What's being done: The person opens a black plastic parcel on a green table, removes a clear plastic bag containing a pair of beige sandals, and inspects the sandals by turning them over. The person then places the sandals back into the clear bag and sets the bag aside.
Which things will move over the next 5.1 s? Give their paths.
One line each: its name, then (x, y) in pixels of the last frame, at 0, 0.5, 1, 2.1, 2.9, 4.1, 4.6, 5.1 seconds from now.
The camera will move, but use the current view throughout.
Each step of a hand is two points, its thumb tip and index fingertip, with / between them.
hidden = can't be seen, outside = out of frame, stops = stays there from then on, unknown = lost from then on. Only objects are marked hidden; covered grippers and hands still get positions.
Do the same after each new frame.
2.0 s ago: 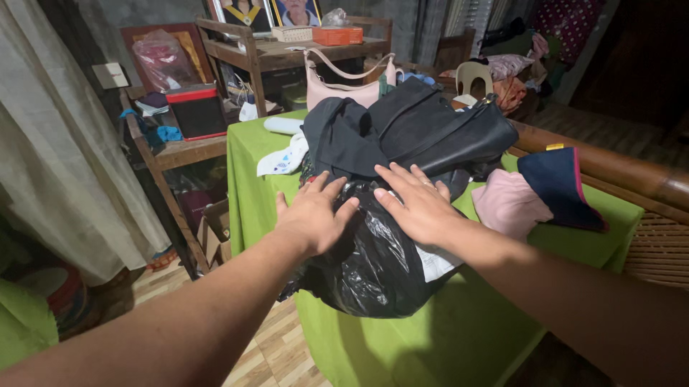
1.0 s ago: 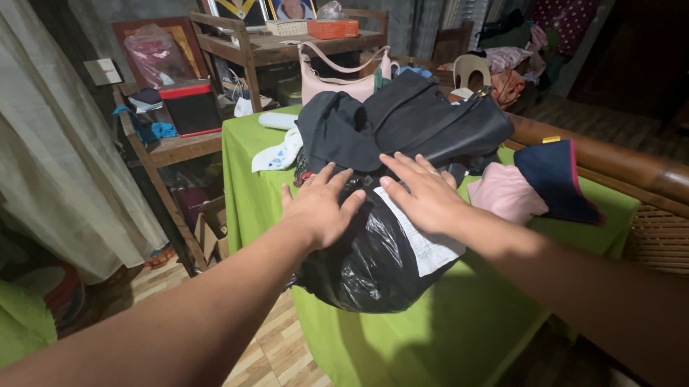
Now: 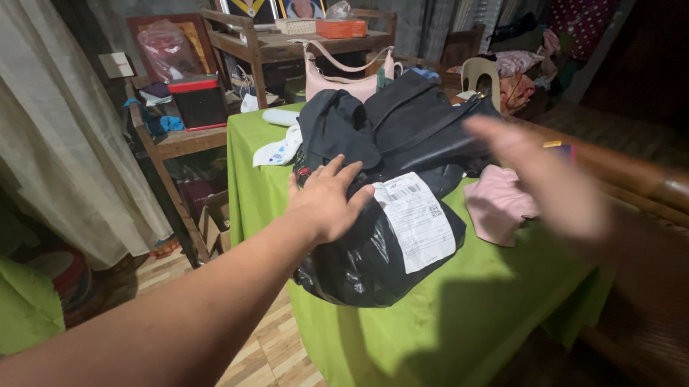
black plastic parcel: (375, 241) (372, 245) (367, 251) (374, 257) (374, 264) (372, 260) (369, 256) (363, 259)
left hand: (370, 190)/(357, 162) (366, 219)/(357, 213) (346, 200)/(344, 185) (345, 201)/(356, 190) (391, 196)/(384, 189) (353, 174)/(357, 178) (307, 198)/(315, 197) (317, 212)/(302, 193)
right hand: (455, 142)/(440, 118) (376, 202)/(367, 185) (371, 189)/(367, 175) (381, 167)/(382, 167) (397, 184)/(389, 176) (388, 195)/(385, 205) (389, 201)/(387, 208) (370, 197)/(371, 199)

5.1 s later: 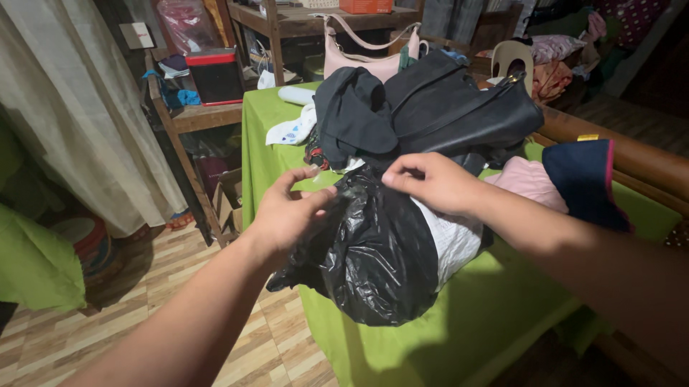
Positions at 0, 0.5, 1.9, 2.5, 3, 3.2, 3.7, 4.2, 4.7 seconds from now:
black plastic parcel: (379, 245) (413, 265) (433, 268) (433, 267) (427, 266) (424, 263) (417, 267) (438, 276) (432, 274)
left hand: (333, 193)/(318, 172) (303, 212)/(302, 198) (365, 257)/(372, 210) (420, 250)/(411, 230) (416, 246)/(436, 252) (400, 240)/(426, 236) (408, 195)/(430, 194) (432, 262)/(445, 256) (400, 228)/(401, 220)
right hand: (391, 180)/(390, 183) (497, 328)/(512, 324) (502, 290)/(487, 257) (507, 261)/(504, 227) (450, 305)/(443, 271) (463, 323)/(450, 280) (466, 291)/(446, 255) (501, 283)/(469, 276) (498, 300)/(474, 281)

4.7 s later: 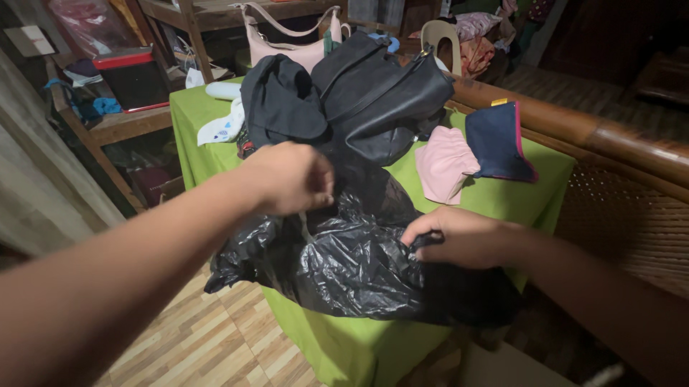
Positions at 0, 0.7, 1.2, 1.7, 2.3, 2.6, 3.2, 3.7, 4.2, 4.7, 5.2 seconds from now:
black plastic parcel: (361, 245) (360, 245) (346, 271) (338, 280) (339, 279) (337, 283) (338, 284) (327, 272) (333, 283) (329, 278) (341, 277)
left hand: (324, 206)/(326, 199) (349, 243)/(363, 217) (323, 267)/(322, 249) (295, 261)/(294, 251) (292, 259)/(291, 253) (294, 253)/(288, 249) (292, 267)/(284, 255) (289, 249)/(282, 227) (311, 286)/(303, 271) (295, 262)/(289, 259) (286, 266)/(285, 248)
right hand: (421, 259)/(402, 246) (373, 222)/(364, 197) (334, 235)/(314, 223) (319, 252)/(314, 243) (326, 261)/(321, 250) (314, 271)/(310, 262) (331, 265)/(331, 261) (326, 259)/(311, 228) (327, 263)/(320, 264) (327, 270)/(327, 264) (323, 251)/(318, 237)

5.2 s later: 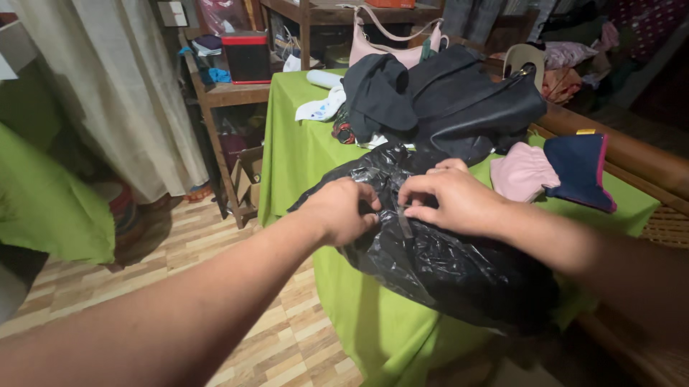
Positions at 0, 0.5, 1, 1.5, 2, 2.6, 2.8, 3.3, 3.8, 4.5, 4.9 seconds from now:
black plastic parcel: (420, 242) (432, 235) (435, 225) (444, 233) (435, 236) (432, 248) (433, 247) (438, 237) (435, 225) (432, 229) (430, 234)
left hand: (376, 223)/(374, 209) (384, 207)/(379, 201) (375, 195)/(365, 191) (410, 197)/(397, 184) (397, 230)/(383, 229) (354, 207)/(350, 203) (334, 193)/(334, 188) (387, 192)/(380, 175) (376, 235)/(353, 210) (377, 240)/(372, 210) (362, 223)/(365, 195)
right hand: (409, 217)/(406, 205) (411, 213)/(414, 203) (416, 212)/(421, 205) (421, 193)/(422, 184) (436, 215)/(436, 207) (455, 201)/(454, 153) (468, 197)/(464, 150) (474, 195)/(472, 156) (478, 208)/(475, 173) (488, 164)/(489, 152) (434, 279)/(419, 276)

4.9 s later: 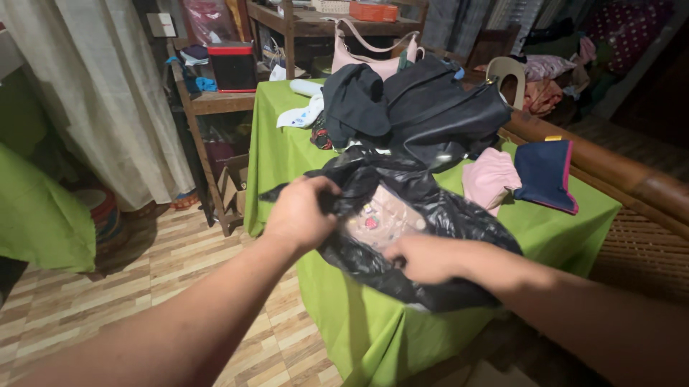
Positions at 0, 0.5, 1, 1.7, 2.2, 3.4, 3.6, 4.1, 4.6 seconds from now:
black plastic parcel: (398, 231) (400, 223) (402, 225) (404, 221) (402, 226) (407, 253) (400, 242) (389, 225) (405, 229)
clear bag of beige sandals: (385, 221) (385, 221) (385, 221) (394, 217) (383, 215) (421, 230) (420, 225) (431, 193) (433, 153)
left hand: (331, 220)/(335, 193) (324, 236)/(325, 198) (347, 257)/(349, 212) (342, 253)/(341, 199) (345, 246)/(335, 193) (383, 267)/(397, 251) (375, 258)/(384, 243) (384, 226)/(393, 210) (374, 183)/(381, 160)
right hand: (403, 276)/(390, 273) (437, 197)/(434, 203) (432, 203)/(431, 207) (431, 214)/(431, 202) (400, 254)/(397, 202) (464, 263)/(458, 253) (466, 286)/(463, 256) (453, 233)/(447, 179) (449, 201)/(465, 164)

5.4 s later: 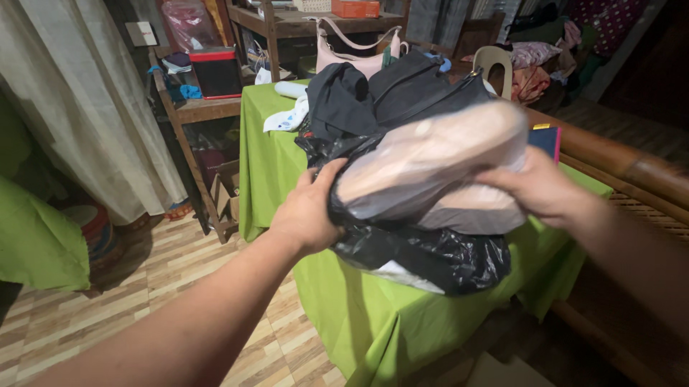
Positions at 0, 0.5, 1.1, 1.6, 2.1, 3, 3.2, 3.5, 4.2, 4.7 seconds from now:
black plastic parcel: (415, 242) (436, 239) (432, 211) stops
clear bag of beige sandals: (436, 172) (445, 94) (376, 235) (379, 237) (385, 237) (387, 248) (377, 245) (380, 240) (371, 247) (381, 245)
left hand: (343, 235)/(342, 158) (375, 222)/(352, 184) (317, 220)/(309, 214) (368, 243)/(366, 191) (392, 206)/(388, 189) (392, 176)/(391, 173) (390, 198)/(391, 185) (378, 212)/(365, 185) (359, 246)/(359, 192) (342, 250)/(364, 190)
right hand: (481, 176)/(474, 161) (548, 74)/(524, 89) (416, 272)/(405, 244) (422, 279)/(407, 253) (439, 227)/(435, 216) (419, 224)/(412, 201) (412, 226)/(407, 201) (411, 229)/(406, 203) (380, 204)/(385, 191) (380, 195)/(374, 184)

